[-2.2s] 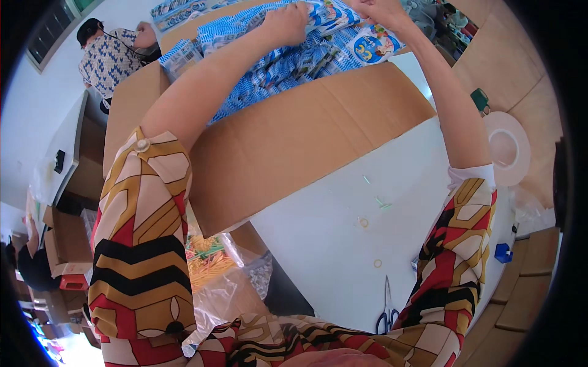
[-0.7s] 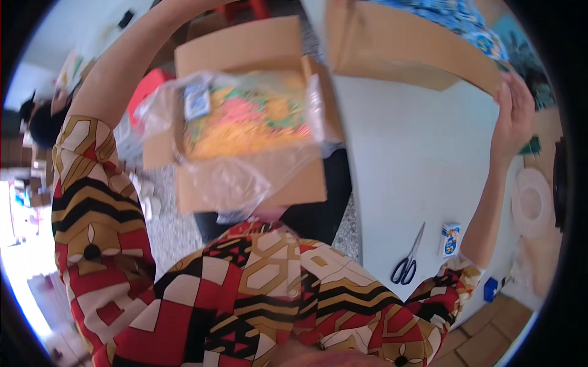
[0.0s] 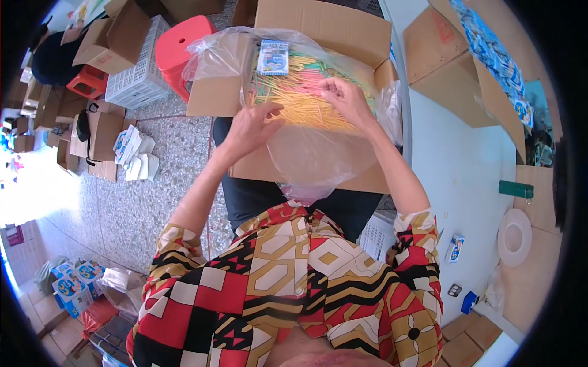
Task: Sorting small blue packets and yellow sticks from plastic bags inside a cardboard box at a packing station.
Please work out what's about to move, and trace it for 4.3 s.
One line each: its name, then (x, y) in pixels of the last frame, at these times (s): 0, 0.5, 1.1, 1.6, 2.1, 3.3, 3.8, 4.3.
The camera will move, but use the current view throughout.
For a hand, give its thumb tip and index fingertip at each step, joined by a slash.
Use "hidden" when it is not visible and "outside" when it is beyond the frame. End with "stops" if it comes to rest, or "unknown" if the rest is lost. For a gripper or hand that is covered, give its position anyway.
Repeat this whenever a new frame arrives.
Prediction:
stack of empty blue packets: (273, 58) (275, 55) (274, 54) (287, 97) (309, 133) (301, 162) (290, 155) (285, 160)
left hand: (280, 123)/(278, 109) (259, 76)/(253, 58) (257, 65)/(248, 47) (268, 75)/(283, 70) (312, 123)/(320, 120) (311, 163)/(311, 147) (308, 160)/(306, 143) (307, 161)/(306, 153)
right hand: (323, 95)/(321, 86) (273, 49)/(280, 44) (266, 47)/(270, 45) (287, 82)/(287, 71) (313, 120)/(315, 116) (322, 151)/(325, 148) (322, 148)/(324, 138) (323, 164)/(325, 155)

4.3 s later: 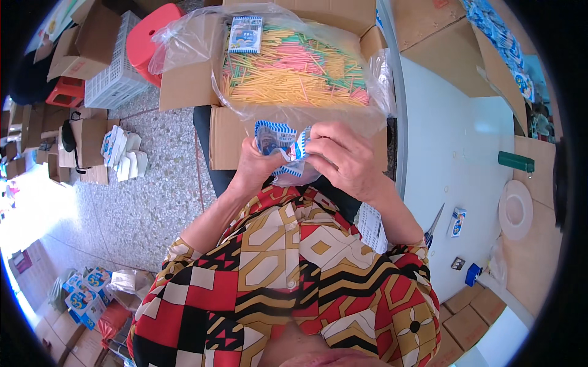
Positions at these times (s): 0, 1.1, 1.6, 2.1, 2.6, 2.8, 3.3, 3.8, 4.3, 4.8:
stack of empty blue packets: (274, 142) (282, 154) (240, 123) (252, 97) (216, 74) (183, 80) (175, 89) (178, 93) (200, 91) (234, 89)
small blue packet: (300, 147) (300, 156) (271, 120) (279, 95) (240, 63) (205, 66) (196, 73) (199, 77) (226, 79) (262, 84)
bunch of yellow sticks: hidden hidden hidden hidden hidden hidden hidden hidden (260, 52) (292, 18)
left hand: (293, 152)/(291, 141) (295, 166)/(294, 159) (269, 135)/(267, 119) (279, 103)/(275, 93) (247, 72)/(238, 60) (212, 77)/(202, 65) (203, 84)/(192, 72) (206, 89)/(196, 76) (226, 91)/(221, 80) (249, 96)/(249, 85)
right hand: (311, 157)/(311, 148) (312, 164)/(312, 157) (325, 109)/(322, 87) (332, 98)/(326, 87) (297, 47)/(296, 43) (284, 51)/(280, 46) (253, 59)/(255, 55) (253, 65)/(252, 62) (260, 61)/(263, 61) (287, 21)/(281, 19)

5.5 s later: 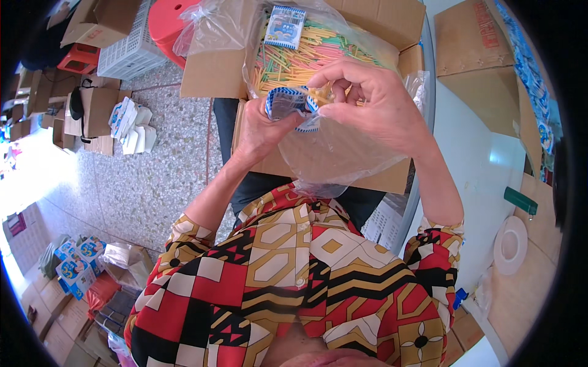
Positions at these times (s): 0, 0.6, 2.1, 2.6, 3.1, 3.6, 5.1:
stack of empty blue packets: (285, 104) (278, 97) (426, 93) (451, 108) (433, 103) (386, 90) (274, 126)
small blue packet: (311, 110) (316, 103) (463, 119) (473, 121) (477, 117) (469, 108) (469, 108)
bunch of yellow sticks: (321, 95) (322, 83) (476, 119) (477, 129) (477, 121) hidden hidden
left hand: (301, 115)/(302, 103) (306, 111)/(303, 93) (435, 118)/(430, 107) (459, 131)/(457, 121) (443, 111)/(440, 108) (404, 105)/(402, 96) (305, 138)/(296, 125)
right hand: (329, 107)/(318, 90) (352, 79)/(338, 64) (488, 125)/(487, 113) (495, 133)/(494, 123) (488, 123)/(487, 118) (457, 119)/(459, 110) (328, 126)/(333, 118)

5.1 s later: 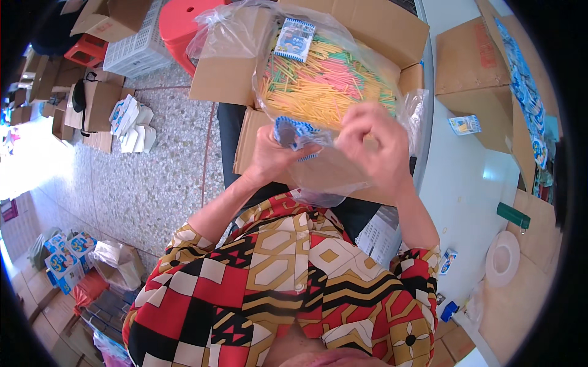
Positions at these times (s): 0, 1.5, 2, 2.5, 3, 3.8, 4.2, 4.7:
stack of empty blue packets: (287, 134) (262, 123) (301, 118) (311, 121) (321, 105) (328, 95) (329, 95) (333, 104)
small blue packet: (311, 140) (288, 129) (322, 128) (332, 126) (343, 114) (349, 106) (350, 106) (353, 112)
bunch of yellow sticks: hidden (324, 70) (381, 92) (377, 100) (383, 88) (397, 77) (415, 80) (408, 81)
left hand: (315, 148)/(307, 134) (296, 140)/(288, 121) (326, 139)/(320, 118) (336, 142)/(330, 117) (348, 126)/(343, 110) (354, 116)/(349, 103) (357, 120)/(352, 104) (356, 123)/(352, 107)
right hand: (341, 138)/(346, 130) (319, 76)/(320, 74) (374, 97)/(364, 90) (365, 111)/(359, 105) (370, 100)/(360, 93) (398, 80)/(368, 75) (418, 80)/(387, 73) (417, 75)/(387, 67)

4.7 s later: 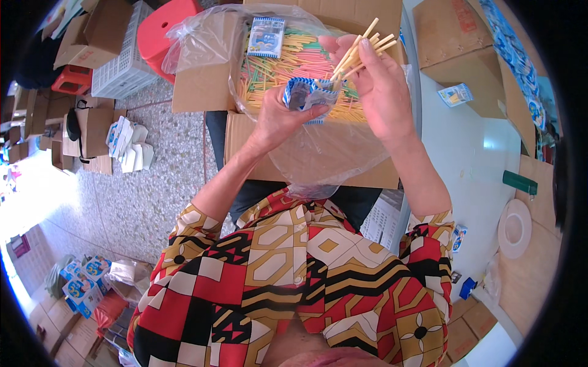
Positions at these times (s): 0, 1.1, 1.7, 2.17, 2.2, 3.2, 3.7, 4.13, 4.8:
stack of empty blue packets: (298, 94) (302, 85) (308, 86) (301, 85) (301, 84) (351, 90) (343, 92) (329, 91) (285, 99)
small blue packet: (322, 97) (325, 95) (327, 94) (323, 92) (323, 92) (441, 99) (453, 96) stops
bunch of yellow sticks: (360, 53) (348, 58) (358, 66) (335, 69) (336, 69) (452, 106) hidden hidden hidden
left hand: (324, 108)/(318, 93) (331, 103)/(326, 87) (335, 102)/(328, 87) (334, 101)/(328, 82) (334, 104)/(328, 81) (359, 88)/(366, 86) (357, 101)/(360, 89) (343, 102)/(343, 87) (309, 118)/(304, 100)
right hand: (368, 44)/(335, 44) (344, 61)/(316, 58) (385, 37)/(341, 22) (371, 73)/(356, 51) (368, 78)/(355, 57) (466, 107)/(464, 100) (478, 113)/(482, 109) (357, 99)/(358, 89) (330, 105)/(327, 89)

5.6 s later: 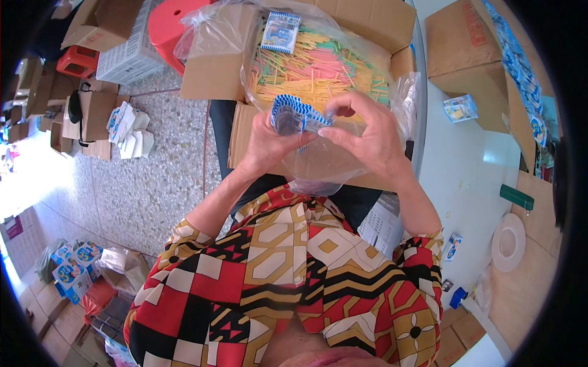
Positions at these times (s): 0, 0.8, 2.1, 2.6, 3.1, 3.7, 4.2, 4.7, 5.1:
stack of empty blue packets: (291, 117) (284, 123) (274, 130) (278, 146) (276, 124) (274, 116) (262, 108) (271, 112) (270, 113)
small blue packet: hidden (315, 129) (300, 139) (306, 149) (304, 134) (306, 124) (295, 114) (305, 117) (303, 120)
bunch of pink sticks: hidden hidden hidden hidden hidden hidden hidden (320, 56) (353, 71)
left hand: (313, 135)/(307, 120) (307, 137)/(306, 121) (303, 154)/(299, 128) (295, 155)/(292, 152) (300, 136)/(297, 130) (304, 132)/(297, 108) (293, 124)/(286, 99) (302, 130)/(294, 99) (304, 131)/(297, 104)
right hand: (331, 123)/(338, 108) (325, 126)/(331, 117) (321, 145)/(315, 134) (312, 161)/(311, 153) (313, 146)/(312, 139) (346, 67)/(345, 60) (329, 63)/(323, 50) (330, 60)/(326, 53) (345, 76)/(346, 79)

